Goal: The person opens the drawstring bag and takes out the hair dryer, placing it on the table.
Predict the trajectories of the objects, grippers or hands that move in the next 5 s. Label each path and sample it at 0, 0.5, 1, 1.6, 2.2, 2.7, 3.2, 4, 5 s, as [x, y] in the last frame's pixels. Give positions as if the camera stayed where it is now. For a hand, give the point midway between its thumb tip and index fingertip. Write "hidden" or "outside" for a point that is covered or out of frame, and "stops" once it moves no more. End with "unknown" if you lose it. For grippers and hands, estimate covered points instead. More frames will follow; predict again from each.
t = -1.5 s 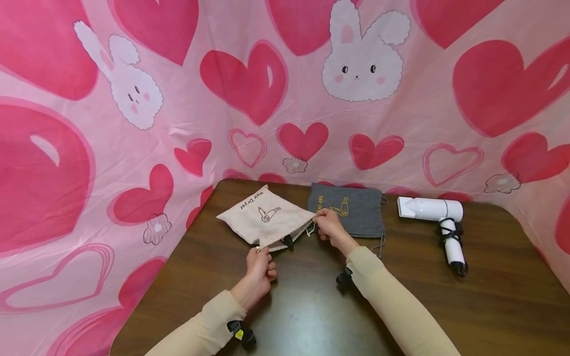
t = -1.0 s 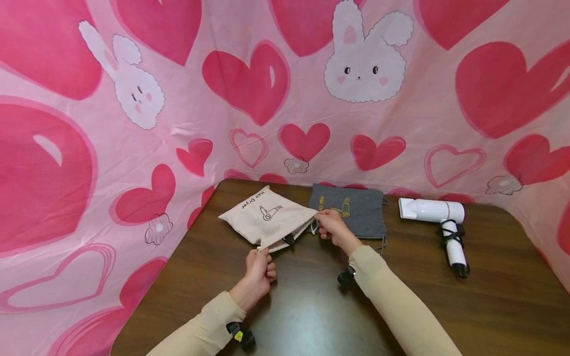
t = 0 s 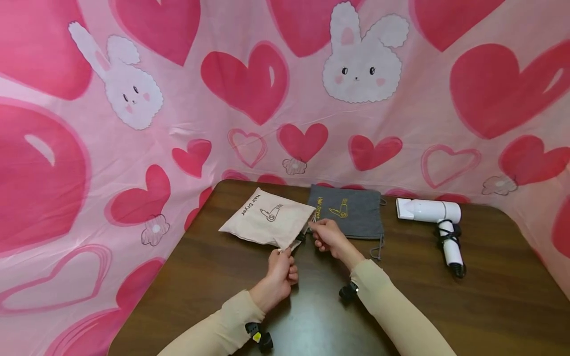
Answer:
left hand: [288, 252] [311, 255] [257, 197] [242, 205] [241, 207] [239, 210] [240, 211] [239, 209] [235, 219]
right hand: [310, 227] [312, 237] [309, 241] [304, 243] [302, 244] [303, 243] [302, 244] [306, 248] [307, 252]

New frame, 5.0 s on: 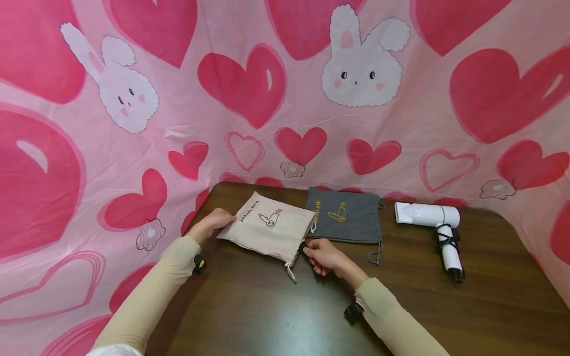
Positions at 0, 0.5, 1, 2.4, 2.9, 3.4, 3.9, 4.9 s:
left hand: [233, 223] [230, 222] [229, 222] [238, 213] [229, 221] [226, 218] [227, 217] [236, 211]
right hand: [305, 257] [305, 254] [310, 255] [310, 259] [308, 258] [308, 257] [311, 259] [299, 246]

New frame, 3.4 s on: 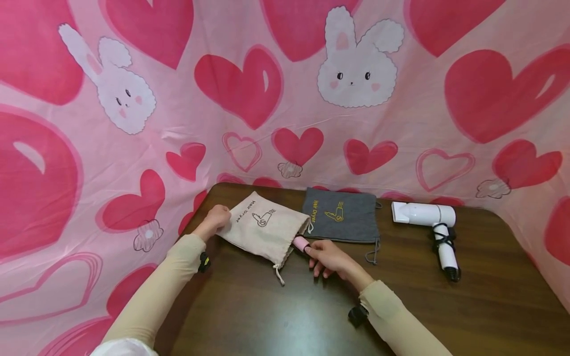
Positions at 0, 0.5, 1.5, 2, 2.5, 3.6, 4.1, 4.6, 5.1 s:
left hand: [224, 218] [225, 218] [234, 212] [230, 215] [229, 211] stops
right hand: [306, 256] [308, 259] [296, 246] [295, 247] [297, 248] [303, 248] [307, 250] stops

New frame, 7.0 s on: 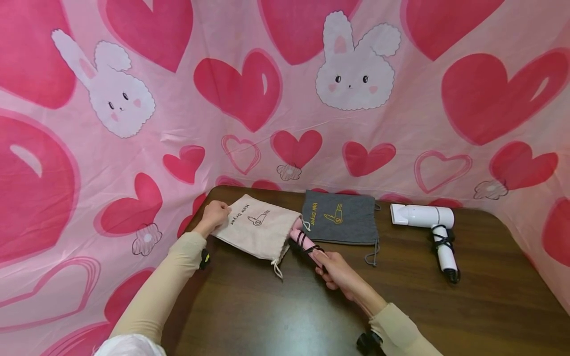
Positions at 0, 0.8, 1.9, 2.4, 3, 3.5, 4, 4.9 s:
beige drawstring bag: [256, 224] [254, 223] [251, 222] [250, 221] [249, 219] [250, 219] [248, 217] [251, 214]
pink hair dryer with black cord: [298, 233] [299, 232] [305, 229] [308, 228] [312, 226] [316, 225] [319, 226] [327, 226]
left hand: [228, 212] [224, 213] [221, 211] [219, 212] [218, 212] [217, 212] [216, 209] [218, 204]
right hand: [315, 261] [317, 262] [322, 258] [325, 257] [330, 256] [334, 255] [338, 256] [345, 257]

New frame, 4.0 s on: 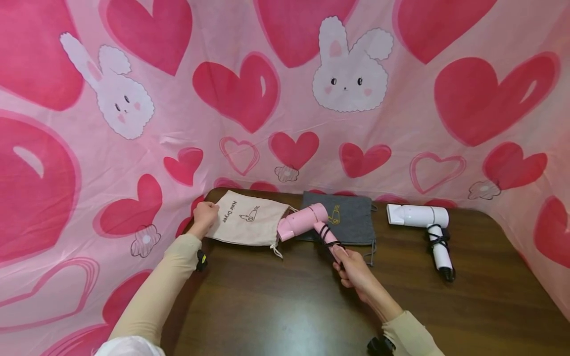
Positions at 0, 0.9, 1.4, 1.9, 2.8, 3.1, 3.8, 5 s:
pink hair dryer with black cord: [316, 225] [324, 226] [326, 226] [330, 228] [335, 230] [335, 231] [346, 233] [368, 238]
left hand: [215, 210] [217, 205] [218, 204] [220, 204] [242, 218] [251, 228] [254, 232] [255, 232]
right hand: [335, 255] [342, 256] [343, 256] [347, 259] [350, 264] [350, 267] [357, 271] [373, 278]

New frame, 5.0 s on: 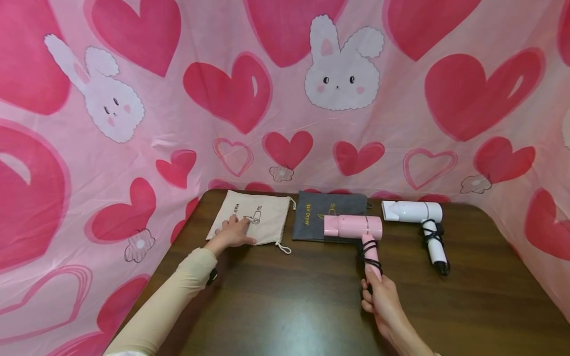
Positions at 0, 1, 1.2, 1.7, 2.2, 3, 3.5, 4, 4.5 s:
right hand: [370, 274] [362, 272] [359, 272] [358, 273] [358, 271] [359, 277] stops

